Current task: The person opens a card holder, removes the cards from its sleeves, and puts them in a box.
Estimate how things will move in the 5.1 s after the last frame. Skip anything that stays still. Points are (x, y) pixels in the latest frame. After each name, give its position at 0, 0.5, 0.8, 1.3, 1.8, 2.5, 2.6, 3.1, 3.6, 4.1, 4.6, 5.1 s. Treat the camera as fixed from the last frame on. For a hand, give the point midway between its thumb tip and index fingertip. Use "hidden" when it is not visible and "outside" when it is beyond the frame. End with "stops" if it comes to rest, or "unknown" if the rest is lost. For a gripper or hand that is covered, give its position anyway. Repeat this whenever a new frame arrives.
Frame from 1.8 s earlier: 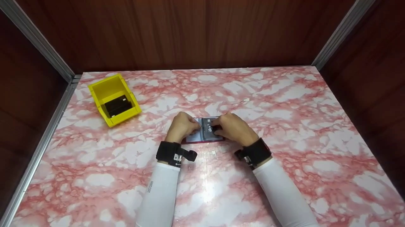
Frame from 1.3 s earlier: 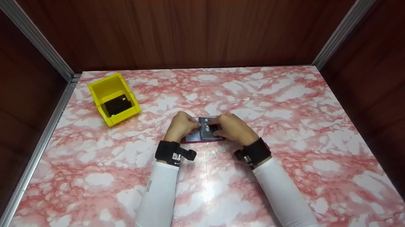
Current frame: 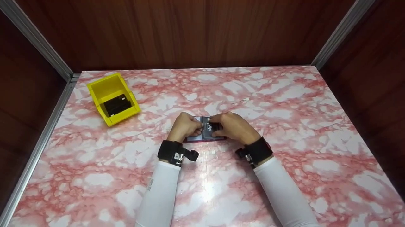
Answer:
black VIP card: (209, 127) (206, 128) (207, 128) (207, 128) (206, 127) (205, 127) (205, 127) (204, 127) (202, 127) (201, 127) stops
left hand: (205, 124) (202, 125) (204, 123) (204, 123) (203, 122) (203, 123) (203, 122) (203, 122) (201, 123) (200, 122) (196, 122) (195, 121)

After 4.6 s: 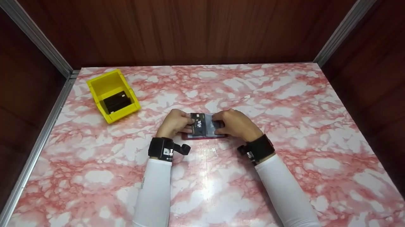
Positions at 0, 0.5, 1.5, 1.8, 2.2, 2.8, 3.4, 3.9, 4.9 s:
black VIP card: (199, 124) (198, 124) (171, 110) (159, 102) (125, 96) (118, 104) (118, 106) (119, 108) (118, 104)
left hand: (196, 119) (196, 118) (169, 106) (156, 99) (127, 98) (121, 106) stops

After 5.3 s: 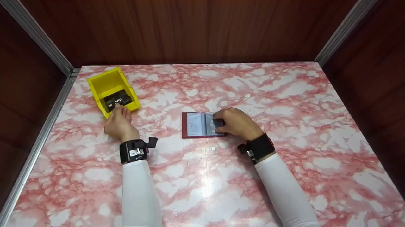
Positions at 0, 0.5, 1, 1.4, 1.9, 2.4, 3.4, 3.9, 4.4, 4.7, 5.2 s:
left hand: (122, 102) (158, 85) (199, 119) (198, 121) (197, 121) (197, 121) (196, 120) (193, 114) (193, 111) (200, 113) (206, 120)
right hand: (218, 125) (218, 125) (220, 122) (222, 125) (218, 125) (216, 125) (202, 117) (200, 121) (201, 126) (211, 119) (219, 122)

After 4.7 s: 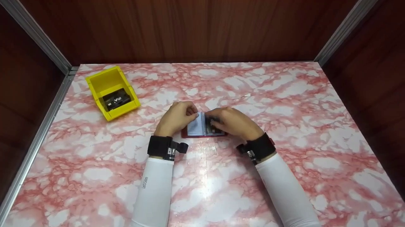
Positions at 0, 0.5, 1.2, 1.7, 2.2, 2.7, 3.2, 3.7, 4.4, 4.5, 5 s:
left hand: (201, 112) (206, 119) stops
right hand: (212, 118) (219, 121) (220, 123) (221, 122) (221, 122) (220, 122) stops

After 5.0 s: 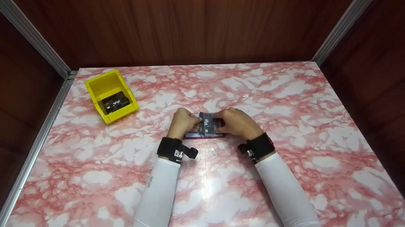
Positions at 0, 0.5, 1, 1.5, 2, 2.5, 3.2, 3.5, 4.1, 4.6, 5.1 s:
black VIP card: (206, 124) (206, 124) (205, 124) (204, 124) (203, 124) (203, 124) (201, 124) (201, 124) (200, 124) stops

